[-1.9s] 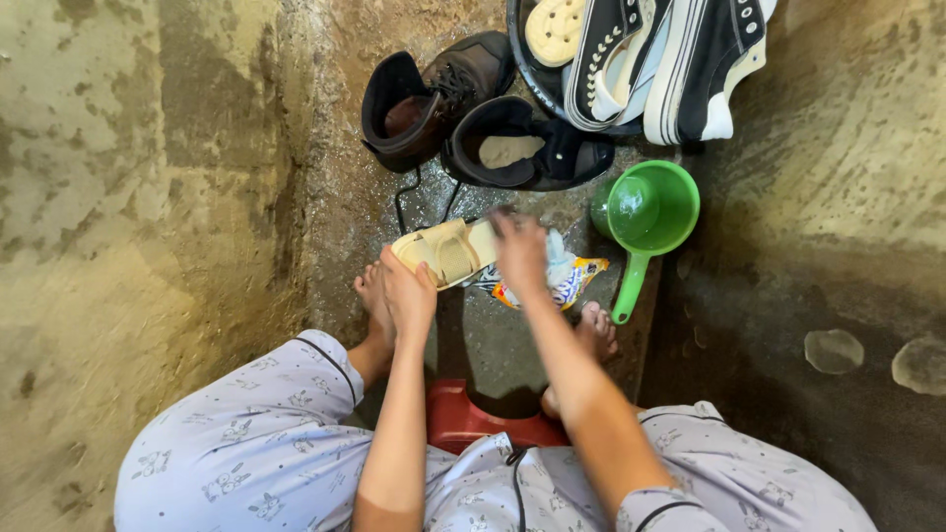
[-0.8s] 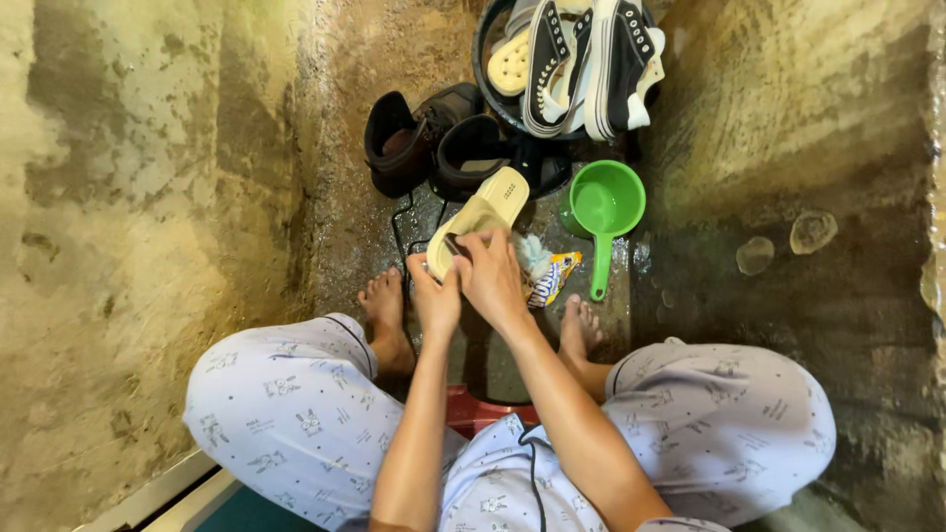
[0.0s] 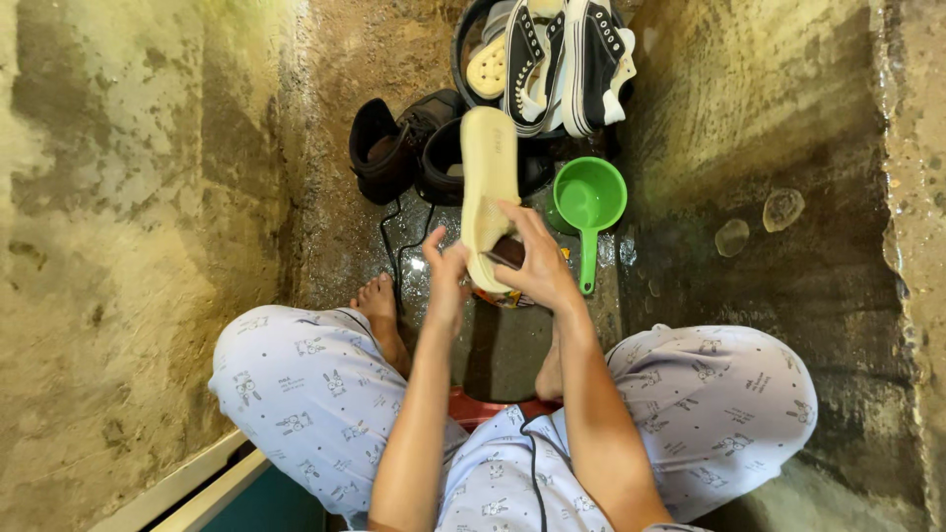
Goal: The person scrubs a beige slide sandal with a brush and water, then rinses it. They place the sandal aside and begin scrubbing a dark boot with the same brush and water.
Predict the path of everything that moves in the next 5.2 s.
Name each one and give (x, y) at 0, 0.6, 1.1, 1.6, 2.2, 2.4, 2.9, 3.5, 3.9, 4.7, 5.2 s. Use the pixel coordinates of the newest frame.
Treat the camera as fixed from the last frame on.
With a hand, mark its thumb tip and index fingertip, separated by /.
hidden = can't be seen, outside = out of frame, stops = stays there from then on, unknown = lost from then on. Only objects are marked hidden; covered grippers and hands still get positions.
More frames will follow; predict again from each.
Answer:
beige slide sandal: (489, 195) (402, 211) (391, 214) (406, 227) (401, 232) (391, 233) (394, 241) (397, 229) (400, 227) (388, 231) (385, 230)
brown scrub brush: (507, 251) (474, 263) (460, 258) (458, 272) (450, 280) (447, 278) (467, 266) (475, 258) (462, 277) stops
left hand: (460, 251)/(444, 237) (407, 227)/(398, 214) (393, 230)/(376, 215) (402, 241)/(396, 231) (391, 239)/(390, 231) (379, 239)/(379, 228) (397, 246)/(384, 238) (409, 244)/(390, 234) (395, 238)/(388, 231) (390, 243)/(376, 236) (387, 238)/(377, 228)
right hand: (495, 267)/(501, 203) (457, 283)/(467, 238) (461, 272)/(456, 232) (458, 283)/(452, 246) (447, 294)/(442, 255) (457, 305)/(448, 268) (475, 291)/(472, 255) (467, 276)/(474, 241) (459, 294)/(457, 256) (463, 294)/(464, 261) (466, 299)/(466, 265)

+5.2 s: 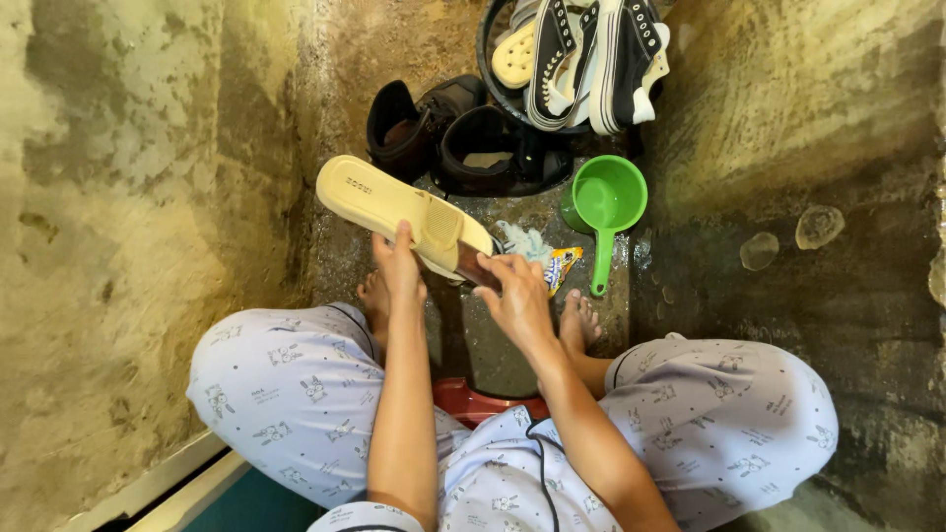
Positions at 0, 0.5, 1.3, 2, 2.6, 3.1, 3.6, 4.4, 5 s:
beige slide sandal: (405, 216) (403, 228) (412, 229) (420, 225) (409, 225) (404, 224) (420, 235) (418, 230) (417, 225)
left hand: (407, 224)/(396, 213) (402, 234)/(393, 224) (402, 230)/(402, 223) (409, 228)/(411, 226) (413, 234)/(401, 232) (412, 231)/(400, 227) (412, 237)/(411, 235) (408, 236)/(408, 235) (410, 233)/(403, 232)
right hand: (483, 292)/(486, 258) (475, 286)/(480, 253) (466, 297)/(464, 259) (465, 287)/(467, 252) (475, 290)/(483, 258) (485, 285)/(493, 253) (471, 298)/(472, 263) (472, 304)/(476, 272) (472, 297)/(474, 264)

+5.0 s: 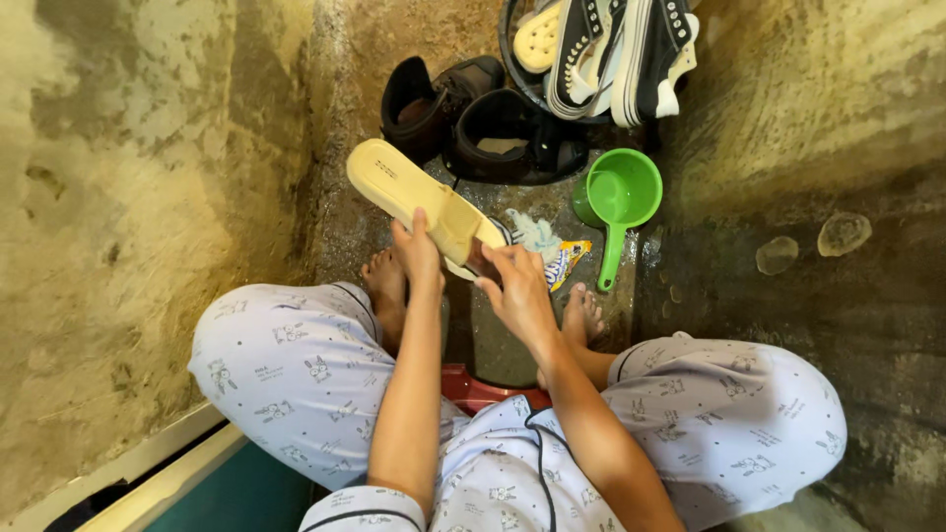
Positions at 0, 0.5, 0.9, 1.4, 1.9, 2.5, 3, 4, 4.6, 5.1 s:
beige slide sandal: (426, 205) (435, 211) (431, 211) (428, 212) (406, 209) (412, 210) (403, 210) (432, 216) (446, 219) (453, 222)
brown scrub brush: (482, 262) (492, 258) (497, 251) (497, 248) (521, 217) (476, 248) (476, 255) (483, 232) (485, 210) (496, 207)
left hand: (418, 213)/(410, 212) (428, 215)/(420, 214) (433, 216)/(421, 214) (432, 219)/(415, 212) (401, 215)/(388, 206) (404, 223)/(393, 215) (395, 221)/(388, 217) (436, 226)/(419, 212) (448, 223)/(439, 209) (452, 225)/(439, 208)
right hand: (480, 280)/(485, 247) (483, 274)/(490, 238) (489, 264)/(498, 232) (491, 266)/(499, 231) (526, 242)/(537, 208) (482, 281)/(484, 242) (479, 286)/(479, 245) (485, 254)/(488, 217) (489, 242)/(490, 204) (500, 230)/(502, 198)

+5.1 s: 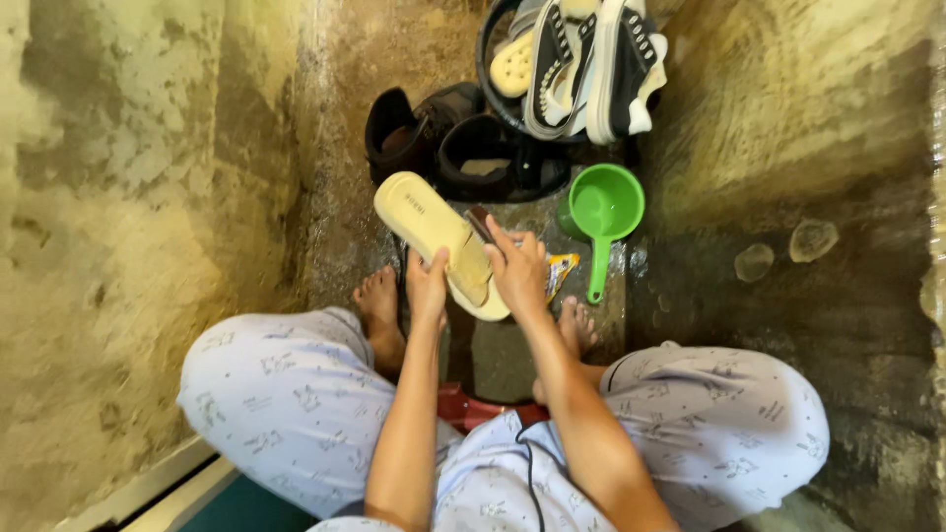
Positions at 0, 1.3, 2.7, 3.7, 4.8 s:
beige slide sandal: (442, 244) (458, 233) (475, 211) (478, 218) (477, 279)
brown scrub brush: (482, 228) (504, 242) (459, 257) (467, 250) (534, 241)
left hand: (440, 247)/(428, 231) (469, 251)/(449, 247) (453, 273)/(441, 247) (450, 279)/(441, 250) (448, 292)/(443, 274)
right hand: (487, 250)/(487, 218) (483, 253)/(489, 243) (472, 254)/(464, 236) (478, 254)/(471, 237) (543, 228)/(546, 223)

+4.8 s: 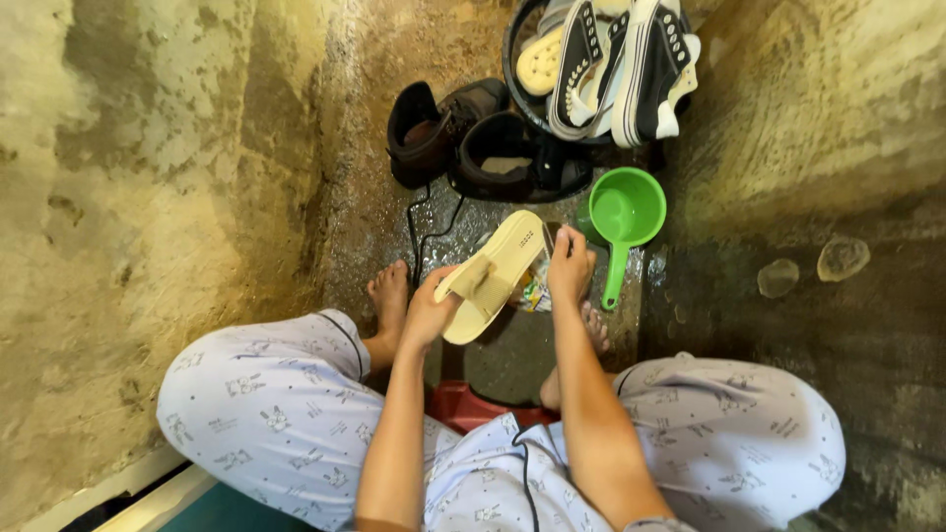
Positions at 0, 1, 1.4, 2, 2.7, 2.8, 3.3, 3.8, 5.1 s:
beige slide sandal: (492, 276) (565, 100) (588, 76) (624, 55) stops
dark leather boot: (522, 160) (522, 160) (522, 160) (526, 118) (504, 200) (482, 212) (472, 206) (476, 203) (481, 236)
green plastic water dipper: (625, 211) (625, 211) (625, 211) (625, 211) (625, 211) (625, 211) (625, 211) (625, 211) (528, 188)
left hand: (462, 287)/(458, 268) (541, 143)/(531, 129) (547, 140)/(542, 125) (491, 157)/(477, 133) (455, 223)/(446, 224) (446, 239)/(436, 239) (490, 254)/(467, 239) (481, 242)/(476, 235) (493, 244)/(492, 236)
right hand: (562, 229)/(566, 224) (579, 144)/(585, 131) (597, 131)/(612, 120) (516, 155)/(514, 153) (506, 248)/(496, 232) (502, 255)/(493, 241) (522, 242)/(522, 225) (550, 220)/(556, 210) (490, 243)/(494, 233)

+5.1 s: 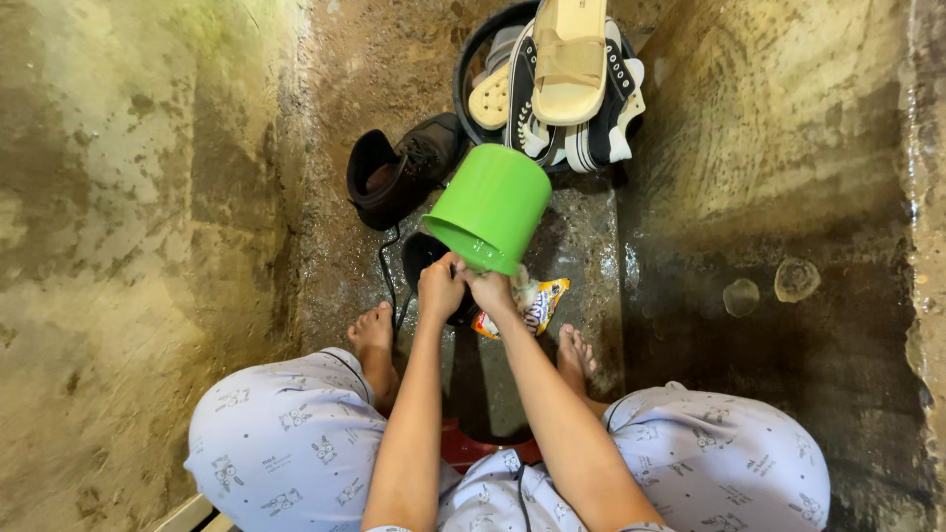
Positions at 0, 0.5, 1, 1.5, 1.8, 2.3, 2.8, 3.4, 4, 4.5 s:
brown scrub brush: hidden hidden hidden hidden (495, 272) (437, 275) (428, 265) (469, 236) (464, 258) (450, 273)
dark leather boot: (442, 270) (449, 257) (432, 259) (431, 254) (430, 259) (436, 240) (432, 234) (435, 246) stops
green plastic water dipper: (489, 210) (517, 231) (552, 231) stops
left hand: (461, 270)/(460, 261) (440, 257)/(429, 245) (404, 273)/(392, 267) (413, 284)/(379, 272) (407, 288)/(378, 288) (416, 261)/(395, 270) (410, 257)/(393, 269) (418, 262)/(402, 272) stops
right hand: (459, 269)/(462, 258) (517, 294)/(511, 281) (530, 266)/(550, 257) (467, 292)/(485, 275) (480, 275)/(502, 261) (434, 286)/(430, 258) (432, 287)/(418, 269) (465, 258)/(447, 241) (457, 273)/(452, 251) (448, 289)/(437, 272)

